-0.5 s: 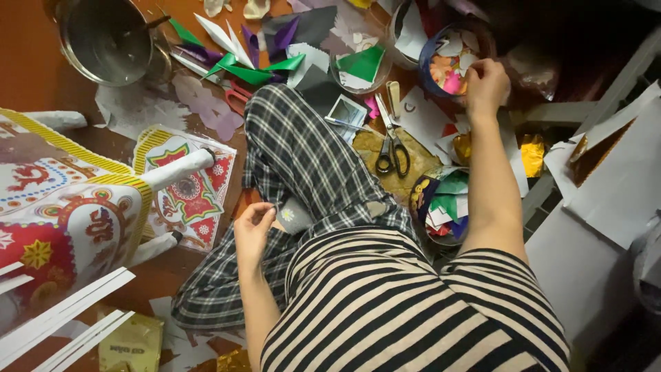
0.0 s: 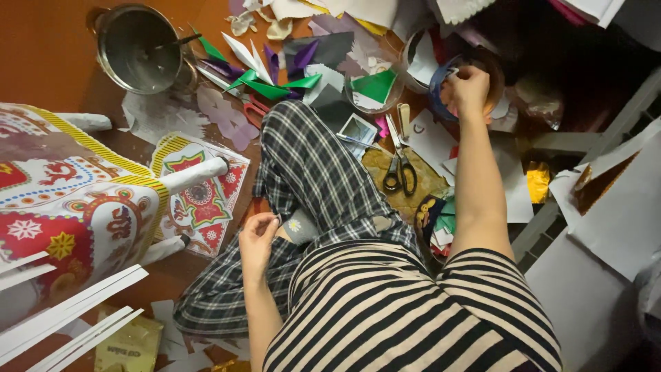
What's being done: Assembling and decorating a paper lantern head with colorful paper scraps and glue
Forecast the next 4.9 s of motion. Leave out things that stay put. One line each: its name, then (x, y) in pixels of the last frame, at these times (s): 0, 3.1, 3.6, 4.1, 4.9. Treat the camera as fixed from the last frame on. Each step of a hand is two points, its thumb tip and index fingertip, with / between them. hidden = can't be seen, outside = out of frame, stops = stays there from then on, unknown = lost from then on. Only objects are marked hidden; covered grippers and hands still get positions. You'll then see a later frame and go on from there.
right hand: (450, 73)/(452, 71) (470, 70)/(469, 68) (443, 74)/(453, 80) (456, 74)/(459, 76) outside

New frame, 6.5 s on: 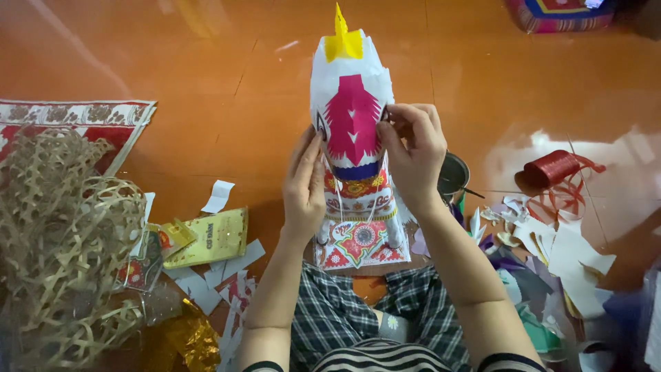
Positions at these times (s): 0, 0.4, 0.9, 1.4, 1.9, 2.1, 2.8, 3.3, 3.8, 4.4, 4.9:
white and blue pen: (485, 348) (485, 348) (485, 348) (485, 338) (526, 217) (486, 157) (417, 26) (335, 24) (302, 40) hidden hidden
left hand: (317, 163)/(320, 134) (295, 185)/(290, 165) (306, 243)/(304, 234) (320, 239)/(324, 228) (330, 213)/(318, 174) (348, 215)/(320, 164) (352, 180)/(334, 143) (359, 182)/(332, 138) (362, 180)/(331, 141) (339, 249)/(331, 229) (387, 286)/(388, 274)
right hand: (384, 119)/(392, 107) (453, 169)/(453, 162) (514, 333)/(509, 331) (481, 353)/(488, 350) (512, 229)/(515, 226) (479, 162)/(477, 158) (408, 26)/(426, 31) (335, 33)/(348, 28) (312, 71)/(329, 63) (508, 252)/(509, 248) (486, 279)/(486, 275)

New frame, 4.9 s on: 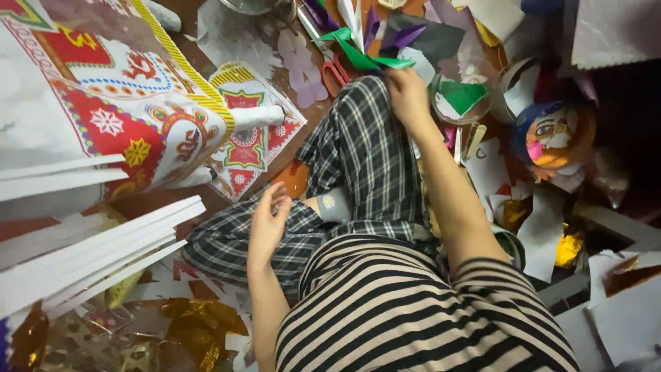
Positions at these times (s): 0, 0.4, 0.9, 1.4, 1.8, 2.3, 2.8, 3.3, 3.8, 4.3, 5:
white folded paper ear: (356, 19) (364, 13) (315, 152) (345, 186) (375, 178) (392, 189) (391, 189) (390, 191) (387, 191) (363, 186) (327, 181)
gold foil triangle with white back: hidden hidden hidden hidden hidden hidden hidden hidden hidden (434, 123) (369, 128)
left hand: (288, 200)/(282, 182) (292, 201)/(288, 187) (311, 169)/(316, 162) (339, 180)/(344, 178) (360, 181)/(362, 181) (379, 188)/(381, 189) (377, 188)/(379, 189) (376, 189)/(379, 190) (374, 190)/(376, 190) (350, 189)/(356, 187) (318, 190)/(322, 183)
right hand: (386, 80)/(384, 75) (363, 35)/(365, 36) (316, 186)/(318, 179) (343, 176)/(350, 175) (399, 152)/(397, 146) (464, 109)/(483, 83) (471, 116)/(474, 110) (468, 102)/(463, 94) (471, 92)/(468, 92) (428, 125)/(431, 117) (322, 94)/(319, 85)

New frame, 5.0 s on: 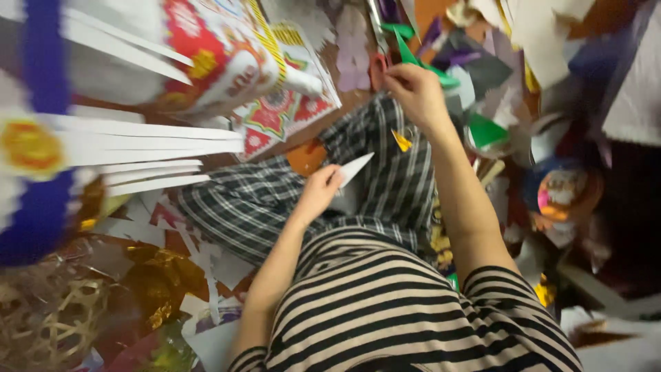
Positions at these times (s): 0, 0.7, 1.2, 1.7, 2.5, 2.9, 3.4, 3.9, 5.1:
white folded paper ear: (353, 168) (331, 157) (339, 140) (333, 137) (359, 193) (355, 174) (344, 165) (347, 163) (397, 121)
gold foil triangle with white back: (402, 142) (402, 142) (402, 142) (402, 142) (402, 142) (402, 142) (402, 142) (413, 123) (406, 125)
left hand: (340, 174)/(345, 169) (320, 167)/(324, 162) (330, 155)/(333, 148) (321, 149)/(319, 152) (351, 195)/(352, 197) (347, 181)/(351, 178) (337, 175)/(342, 171) (341, 172)/(346, 168) (389, 138)/(395, 123)
right hand: (383, 80)/(383, 71) outside outside (331, 97)/(320, 94) (386, 195)/(380, 191) (427, 122)/(429, 120) (469, 114)/(474, 111) (409, 131)/(417, 123) (392, 125)/(393, 114)

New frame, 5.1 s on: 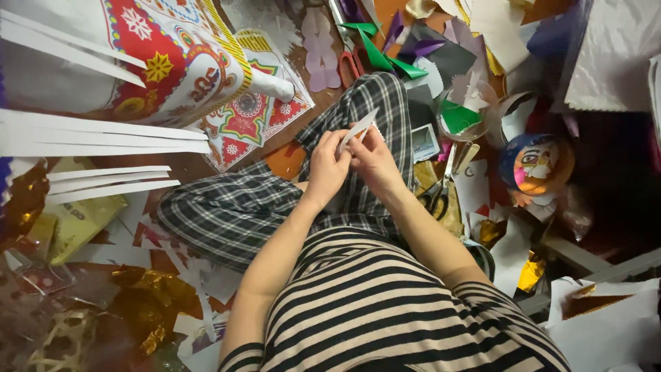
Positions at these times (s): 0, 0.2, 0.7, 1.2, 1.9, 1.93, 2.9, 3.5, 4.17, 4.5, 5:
white folded paper ear: (355, 131) (358, 132) (355, 134) (353, 140) (301, 152) (297, 152) (289, 138) stops
white folded paper ear: hidden hidden hidden hidden hidden hidden (361, 16) (294, 149) (289, 157) (298, 169) (299, 170)
gold foil triangle with white back: (364, 134) (358, 133) (352, 134) (359, 139) (323, 149) (318, 148) (299, 122) stops
left hand: (349, 149)/(353, 134) (348, 151)/(355, 137) (345, 146)/(349, 143) (343, 149)/(347, 148) (301, 163)/(301, 152) (296, 163)/(296, 151) (299, 164)/(297, 148) (283, 157)/(283, 148) (280, 169)/(287, 166) (284, 175)/(292, 168) (287, 179)/(292, 178)
right hand: (349, 136)/(351, 125) (350, 137)/(349, 128) (349, 138)/(351, 127) (344, 141)/(347, 137) (363, 134)/(362, 123) (366, 132)/(367, 121) (367, 44)/(364, 34) outside (220, 7)/outside outside (310, 7)/outside

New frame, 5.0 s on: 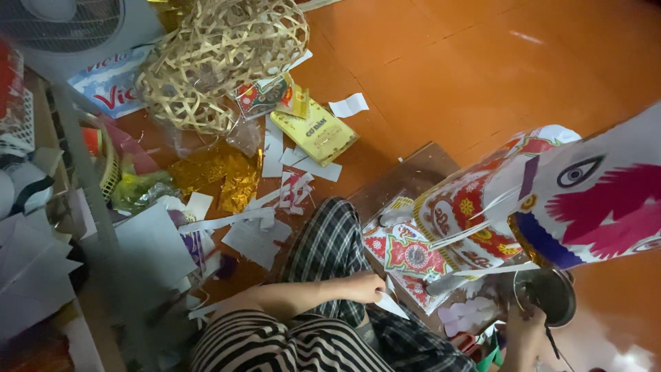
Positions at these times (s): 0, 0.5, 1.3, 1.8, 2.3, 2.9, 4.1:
white folded paper ear: (390, 305) (412, 321) (402, 332) (408, 335) (398, 325) (414, 318) (456, 359)
left hand: (380, 295)/(380, 299) (403, 328)/(398, 330) (400, 331)/(397, 341) (401, 330)/(404, 336) (387, 317)/(387, 321) (410, 320)/(409, 329) (447, 362)/outside
right hand: (512, 304)/(514, 305) (413, 342)/(406, 328) (420, 352)/(420, 345) (437, 360)/(435, 355) outside outside outside

